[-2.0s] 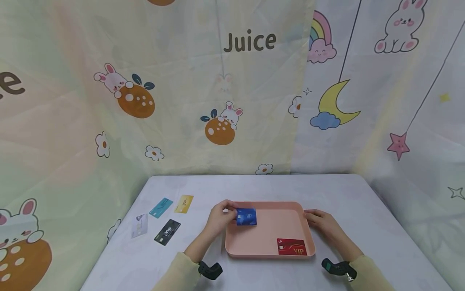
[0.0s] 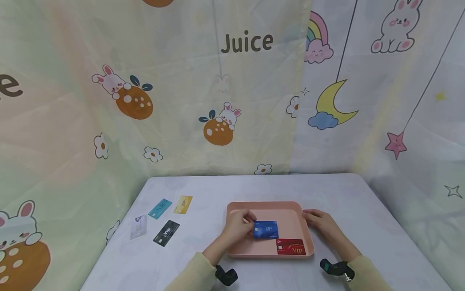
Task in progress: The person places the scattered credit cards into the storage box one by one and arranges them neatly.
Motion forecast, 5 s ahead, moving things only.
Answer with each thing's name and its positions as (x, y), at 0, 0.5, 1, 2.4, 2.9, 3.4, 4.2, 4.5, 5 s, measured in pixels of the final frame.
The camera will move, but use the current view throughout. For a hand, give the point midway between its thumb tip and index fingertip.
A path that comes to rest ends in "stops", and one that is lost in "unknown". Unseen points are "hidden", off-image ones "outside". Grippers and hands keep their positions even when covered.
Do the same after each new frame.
blue VIP card: (266, 230) (271, 231) (279, 232) (290, 231) stops
left hand: (256, 225) (261, 226) (269, 228) (279, 225) (279, 226) (278, 226) (270, 219) (261, 216) (250, 213)

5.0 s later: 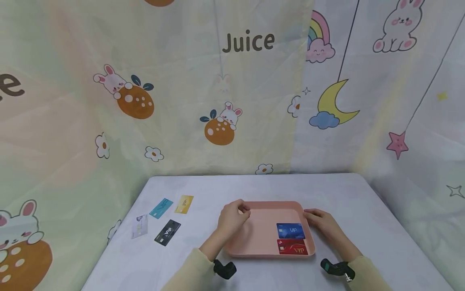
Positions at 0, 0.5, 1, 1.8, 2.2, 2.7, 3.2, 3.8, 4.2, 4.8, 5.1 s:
left hand: (251, 213) (242, 212) (234, 212) (226, 213) (220, 217) (211, 218) (205, 217) (195, 219) (185, 221) (175, 222) (170, 223)

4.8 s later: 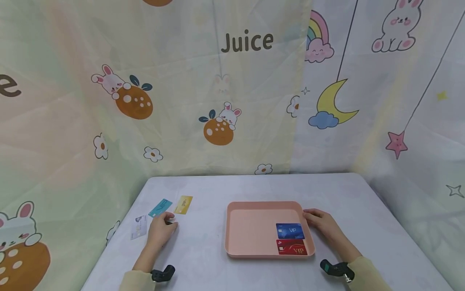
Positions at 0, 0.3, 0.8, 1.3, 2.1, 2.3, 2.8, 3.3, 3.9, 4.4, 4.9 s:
black VIP card: (169, 223) (169, 223) (165, 231) (165, 231) (167, 226) (168, 227) (172, 224) (183, 220) (190, 210) (202, 202) (214, 200)
left hand: (174, 223) (169, 223) (165, 230) (164, 231) (166, 227) (165, 224) (168, 220) (176, 216) (185, 208) (194, 202) (204, 203)

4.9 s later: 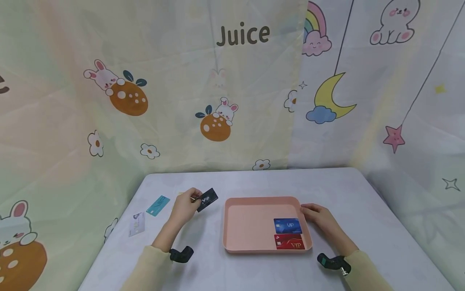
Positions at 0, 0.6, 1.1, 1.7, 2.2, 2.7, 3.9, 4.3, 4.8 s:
black VIP card: (206, 200) (212, 194) (219, 196) (239, 202) (246, 204) (253, 207) (268, 208) (274, 209) (278, 211)
left hand: (201, 200) (205, 196) (211, 197) (230, 199) (237, 201) (244, 203) (259, 206) (264, 207) (269, 208)

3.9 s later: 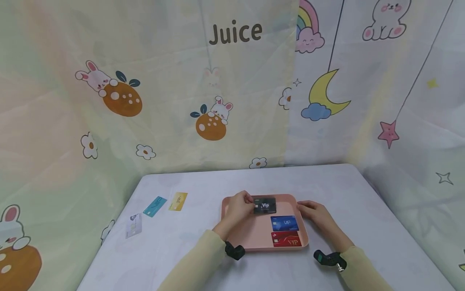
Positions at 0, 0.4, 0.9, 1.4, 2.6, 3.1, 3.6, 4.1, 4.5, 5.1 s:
black VIP card: (264, 206) (270, 207) (275, 209) (278, 209) stops
left hand: (255, 204) (260, 205) (266, 206) (268, 206) (267, 206) (263, 201) (254, 194) (240, 193) (231, 193) (217, 195)

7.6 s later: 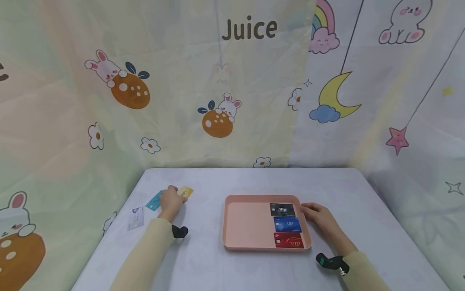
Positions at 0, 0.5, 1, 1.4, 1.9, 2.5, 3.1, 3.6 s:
gold VIP card: (184, 194) (186, 195) (187, 196) (190, 195) (198, 193) (213, 192) (227, 197) (240, 208)
left hand: (181, 196) (182, 193) (183, 190) (185, 189) (194, 186) (210, 185) (226, 190) (238, 200)

